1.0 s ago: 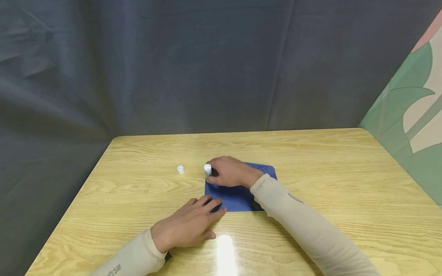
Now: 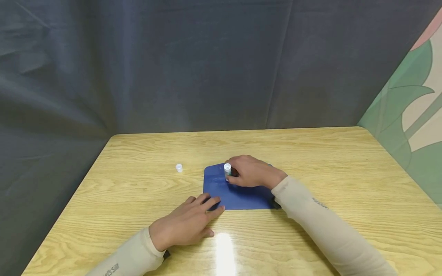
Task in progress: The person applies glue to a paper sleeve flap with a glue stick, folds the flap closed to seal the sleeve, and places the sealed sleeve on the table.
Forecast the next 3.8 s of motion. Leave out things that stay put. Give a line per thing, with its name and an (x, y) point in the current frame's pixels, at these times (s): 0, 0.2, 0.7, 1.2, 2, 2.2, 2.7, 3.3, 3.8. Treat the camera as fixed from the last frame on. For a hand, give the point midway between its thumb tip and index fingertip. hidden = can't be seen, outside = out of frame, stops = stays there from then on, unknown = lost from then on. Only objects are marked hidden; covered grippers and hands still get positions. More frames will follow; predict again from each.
white glue stick: (227, 171) (234, 171) (251, 171) (268, 171) (273, 170) (275, 170) (264, 165) (218, 167) (207, 172)
right hand: (234, 177) (240, 177) (257, 178) (276, 177) (279, 176) (281, 176) (268, 171) (222, 174) (212, 179)

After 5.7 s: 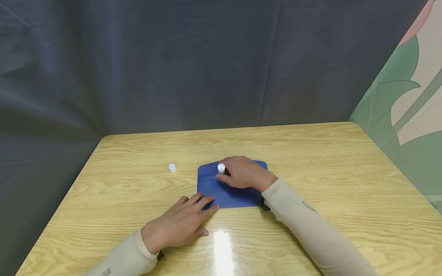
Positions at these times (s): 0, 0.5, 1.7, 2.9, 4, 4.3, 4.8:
white glue stick: (221, 170) (240, 170) (272, 169) (272, 169) (250, 169) (233, 171) (207, 173)
right hand: (224, 176) (245, 178) (277, 176) (278, 175) (252, 173) (239, 177) (210, 178)

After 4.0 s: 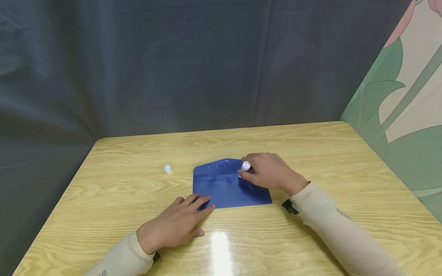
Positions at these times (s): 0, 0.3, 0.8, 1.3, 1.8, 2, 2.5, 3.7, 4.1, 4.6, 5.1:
white glue stick: (244, 169) (228, 171) (202, 174) (197, 174) (196, 174) (197, 174) (211, 173) (258, 170) (263, 170) (265, 169) (263, 172)
right hand: (247, 172) (234, 176) (205, 178) (200, 177) (199, 179) (200, 179) (214, 179) (260, 176) (266, 176) stops

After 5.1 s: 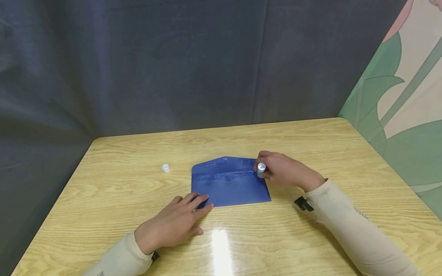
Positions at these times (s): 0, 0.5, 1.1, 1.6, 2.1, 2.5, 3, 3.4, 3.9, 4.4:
white glue stick: (261, 169) (262, 170) (259, 168) (256, 169) (256, 161) (259, 172) (261, 193) (251, 215) (248, 223) (248, 226)
left hand: (215, 219) (215, 218) (214, 218) (214, 219) (215, 218) (214, 218) (215, 218) (215, 218) (215, 213) (207, 192)
right hand: (264, 173) (265, 174) (261, 174) (260, 177) (259, 169) (261, 179) (261, 198) (251, 211) (250, 220) (249, 223)

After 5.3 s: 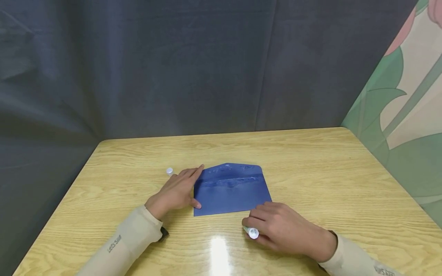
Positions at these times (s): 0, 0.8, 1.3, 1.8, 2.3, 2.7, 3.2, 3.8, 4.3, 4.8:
left hand: (208, 185) (209, 187) (209, 191) (208, 193) (209, 194) stops

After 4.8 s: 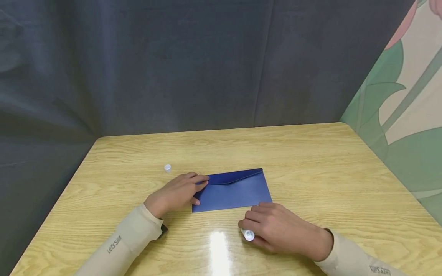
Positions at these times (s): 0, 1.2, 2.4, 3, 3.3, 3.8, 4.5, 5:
left hand: (209, 193) (210, 186) (217, 187) (215, 186) (218, 187) (221, 187) (225, 188) (228, 188)

